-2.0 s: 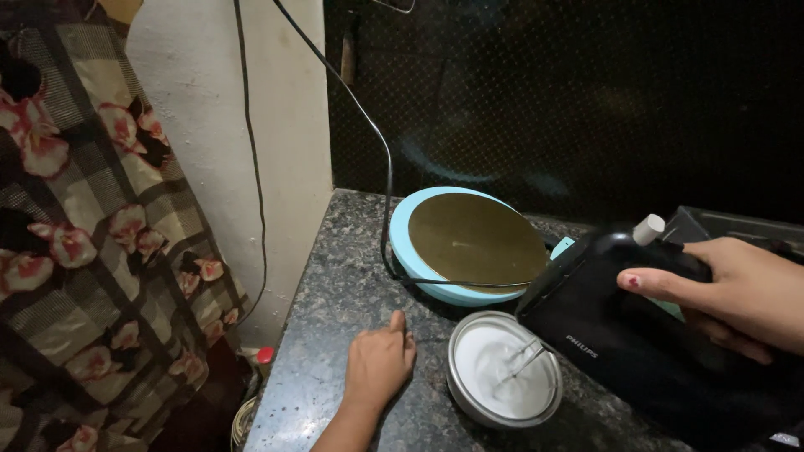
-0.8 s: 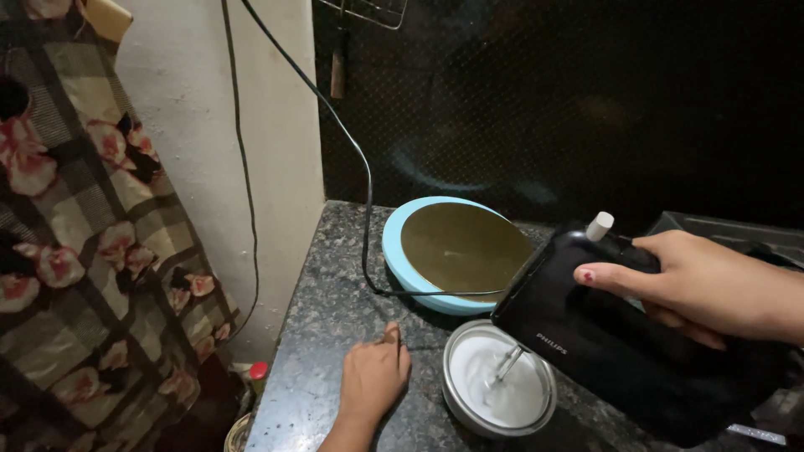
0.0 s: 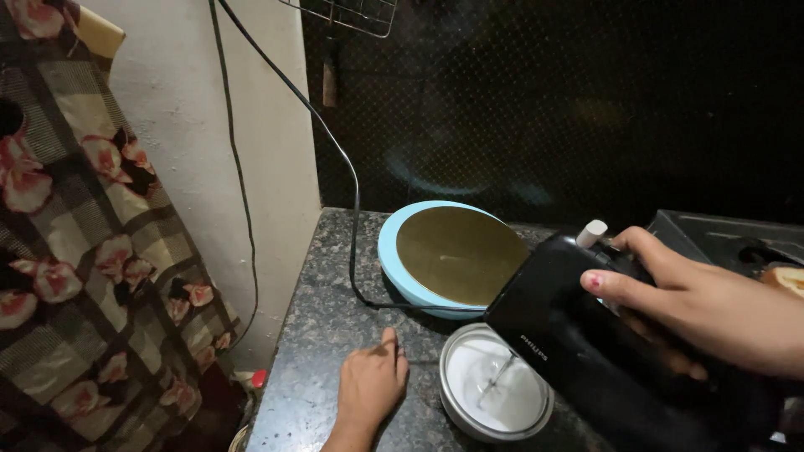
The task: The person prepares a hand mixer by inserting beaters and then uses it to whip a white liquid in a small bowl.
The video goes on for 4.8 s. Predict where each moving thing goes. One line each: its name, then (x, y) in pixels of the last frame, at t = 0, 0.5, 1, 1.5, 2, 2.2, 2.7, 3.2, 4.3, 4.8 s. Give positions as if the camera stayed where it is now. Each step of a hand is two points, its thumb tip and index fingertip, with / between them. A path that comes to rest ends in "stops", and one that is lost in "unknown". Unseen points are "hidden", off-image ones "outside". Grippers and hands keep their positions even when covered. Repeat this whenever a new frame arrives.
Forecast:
black Philips hand mixer: (618, 345) (606, 356) (616, 365) (635, 357) (612, 361) (605, 346) (639, 356) (619, 366) (639, 360) (612, 353)
right hand: (583, 275)/(614, 267) (578, 301)/(596, 258) (586, 308)/(617, 270) (603, 288)/(635, 265) (576, 298)/(606, 260) (567, 277)/(595, 250) (612, 288)/(647, 262) (599, 309)/(641, 280) (621, 305)/(635, 286) (587, 296)/(608, 272)

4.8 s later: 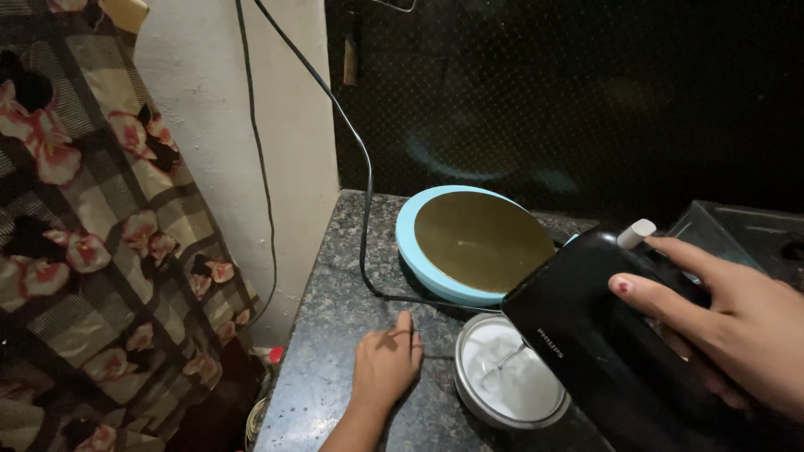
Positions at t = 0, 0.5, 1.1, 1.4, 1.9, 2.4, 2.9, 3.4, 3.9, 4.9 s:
black Philips hand mixer: (643, 345) (653, 346) (658, 355) (642, 344) (645, 343) (671, 355) (645, 340) (657, 347) (655, 348) (676, 354)
right hand: (621, 285)/(643, 261) (630, 279)/(650, 275) (644, 297)/(655, 280) (613, 278)/(642, 250) (622, 283)/(660, 249) (647, 286)/(664, 268) (617, 270)/(635, 248) (629, 279)/(661, 251) (627, 280)/(656, 253) (656, 284)/(682, 261)

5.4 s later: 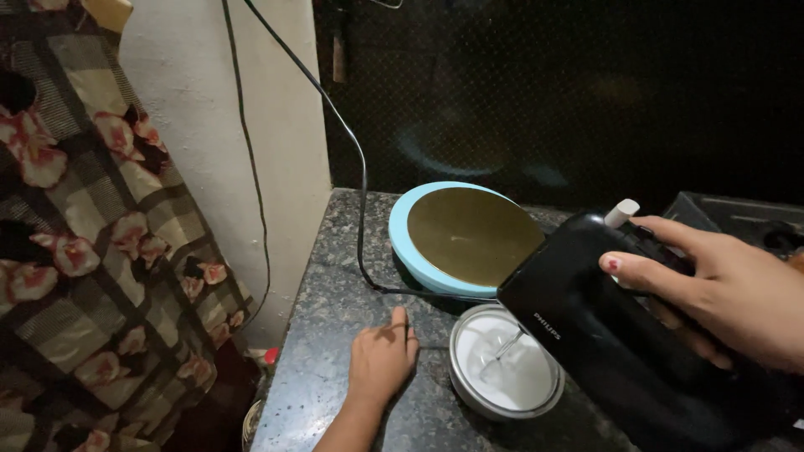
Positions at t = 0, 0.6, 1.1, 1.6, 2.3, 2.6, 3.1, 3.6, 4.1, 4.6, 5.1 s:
black Philips hand mixer: (638, 329) (651, 334) (639, 334) (631, 329) (641, 323) (633, 324) (656, 335) (633, 325) (658, 333) (638, 328) (643, 331)
right hand: (607, 261)/(636, 235) (630, 267)/(658, 238) (609, 267)/(641, 239) (604, 262)/(632, 232) (609, 257)/(639, 235) (601, 258)/(631, 236) (632, 267)/(649, 243) (605, 259)/(626, 238) (638, 268)/(669, 239) (608, 261)/(630, 234) (617, 265)/(647, 242)

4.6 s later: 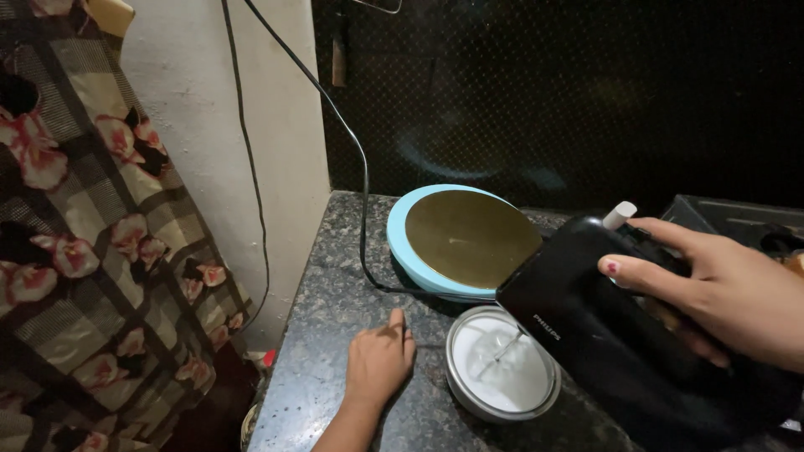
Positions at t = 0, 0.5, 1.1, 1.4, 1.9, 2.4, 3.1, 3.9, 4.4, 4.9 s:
black Philips hand mixer: (638, 331) (643, 335) (642, 336) (626, 330) (653, 341) (628, 332) (657, 338) (642, 338) (656, 333) (632, 328)
right hand: (607, 265)/(629, 237) (617, 268)/(646, 245) (615, 269)/(630, 246) (595, 262)/(612, 240) (629, 274)/(655, 245) (594, 265)/(606, 252) (640, 272)/(667, 242) (619, 274)/(644, 245) (636, 264)/(659, 233) (604, 261)/(630, 233)

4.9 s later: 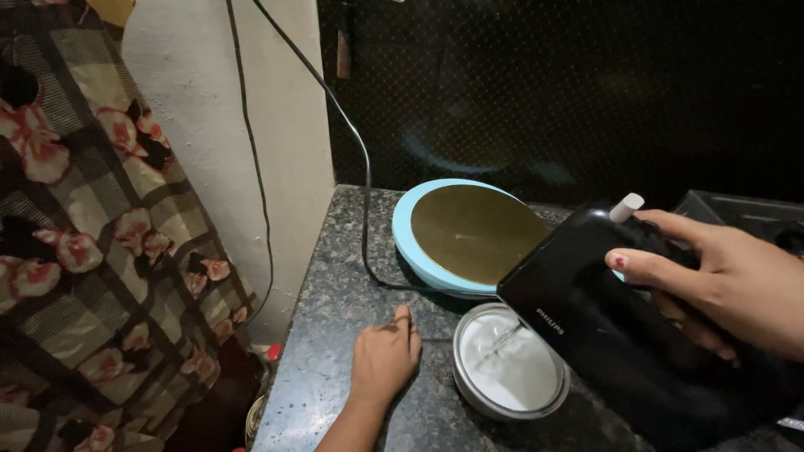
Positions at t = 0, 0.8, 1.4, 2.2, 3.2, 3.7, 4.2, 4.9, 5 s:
black Philips hand mixer: (642, 326) (667, 341) (651, 327) (674, 340) (649, 334) (672, 341) (653, 334) (657, 336) (661, 337)
right hand: (615, 258)/(641, 230) (649, 280)/(666, 255) (623, 256)/(640, 238) (654, 271)/(680, 243) (619, 262)/(634, 243) (644, 267)/(654, 248) (622, 260)/(639, 237) (629, 264)/(644, 240) (642, 268)/(665, 234)

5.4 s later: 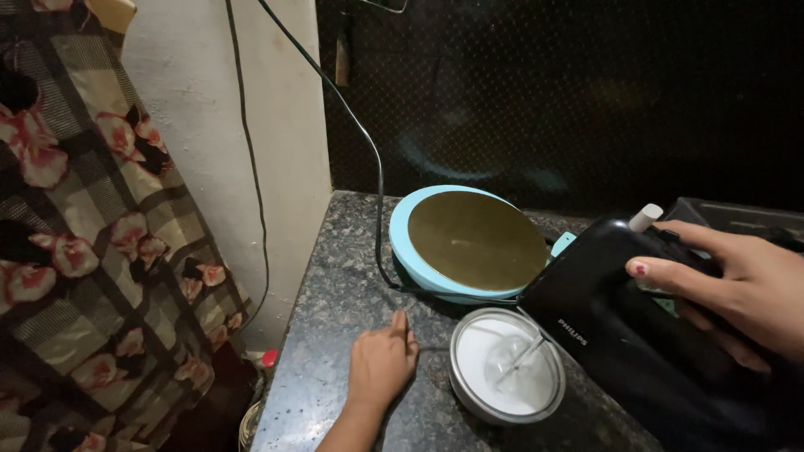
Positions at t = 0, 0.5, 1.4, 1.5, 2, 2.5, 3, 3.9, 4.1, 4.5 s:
black Philips hand mixer: (661, 333) (647, 324) (628, 327) (630, 329) (650, 338) (661, 334) (644, 326) (640, 339) (650, 342) (669, 341)
left hand: (410, 334)/(401, 331) (412, 336)/(401, 331) (412, 336)/(401, 314) (411, 336)/(402, 317) (411, 334)/(400, 329) stops
right hand: (635, 263)/(644, 239) (615, 254)/(631, 241) (596, 265)/(613, 239) (595, 265)/(613, 240) (628, 275)/(653, 248) (639, 267)/(666, 241) (616, 261)/(639, 232) (614, 279)/(640, 247) (628, 279)/(658, 251) (641, 279)/(651, 267)

